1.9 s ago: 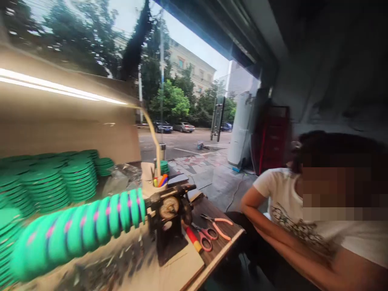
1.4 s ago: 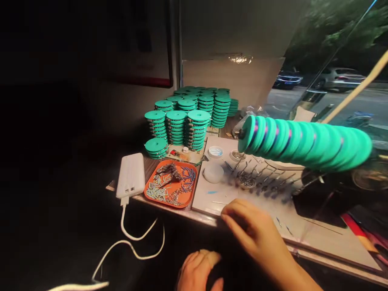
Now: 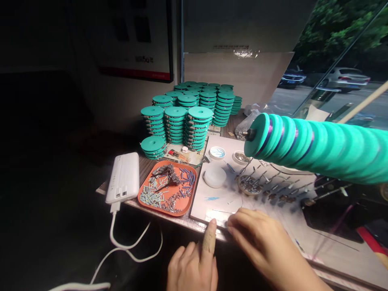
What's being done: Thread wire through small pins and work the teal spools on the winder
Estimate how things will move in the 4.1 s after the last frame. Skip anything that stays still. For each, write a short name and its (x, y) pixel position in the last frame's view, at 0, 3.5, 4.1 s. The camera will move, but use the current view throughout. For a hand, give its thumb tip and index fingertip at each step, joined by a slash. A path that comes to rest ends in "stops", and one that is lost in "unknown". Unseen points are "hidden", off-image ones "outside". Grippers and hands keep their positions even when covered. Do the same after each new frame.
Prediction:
right hand: (234, 224)/(234, 237) (254, 268)/(246, 271) (254, 260)/(248, 270)

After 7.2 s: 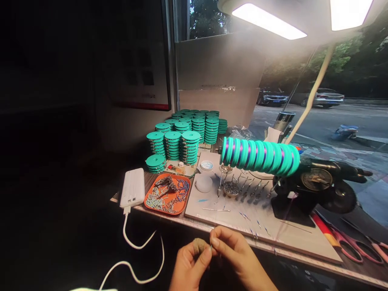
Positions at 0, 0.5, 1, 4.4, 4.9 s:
small blue pin: (210, 245) (211, 242) (211, 244) (237, 238) hidden
left hand: (213, 247)/(216, 261) (213, 245)/(217, 257) (215, 249)/(218, 265) (245, 245)/(243, 251) (254, 247)/(254, 257)
right hand: (212, 240)/(214, 247) (213, 240)/(214, 247) (213, 240)/(214, 248) (261, 254)/(248, 239) (258, 248)/(243, 229)

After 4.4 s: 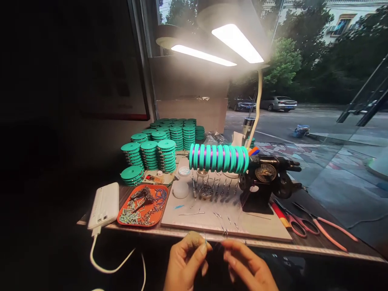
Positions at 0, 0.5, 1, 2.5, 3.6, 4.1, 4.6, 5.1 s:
thin wire with blue sleeve: (222, 245) (221, 246) (221, 247) (226, 256) (214, 235) (220, 245) (228, 256) (225, 252)
left hand: (211, 245)/(212, 252) (221, 246)/(223, 255) (224, 248)/(227, 258) (224, 249)/(224, 261) (216, 241)/(217, 250) (219, 247)/(225, 252) (230, 251)/(228, 259) (226, 248)/(223, 260)
right hand: (226, 252)/(219, 240) (225, 246)/(214, 231) (225, 246)/(223, 240) (238, 263)/(231, 269) (215, 225)/(216, 232) (219, 227)/(218, 235) (227, 255)/(227, 267) (228, 255)/(229, 269)

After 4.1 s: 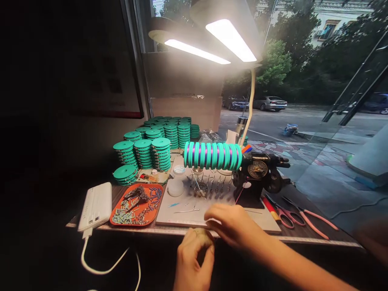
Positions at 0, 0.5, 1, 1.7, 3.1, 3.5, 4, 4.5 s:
thin wire with blue sleeve: (215, 242) (222, 252) (219, 248) (212, 234) hidden hidden (223, 254) (198, 230)
left hand: (214, 244)/(219, 249) (225, 248)/(223, 256) (221, 245)/(218, 256) (214, 238)/(215, 250) (210, 253)/(219, 250) (210, 246)/(217, 248) (226, 257)/(222, 261) (202, 251)/(214, 242)
right hand: (214, 225)/(213, 233) (221, 252)/(221, 263) (222, 252)/(223, 265) (211, 227)/(213, 236) (216, 260)/(211, 269) (201, 224)/(195, 222) (221, 274)/(225, 283) (186, 223)/(189, 226)

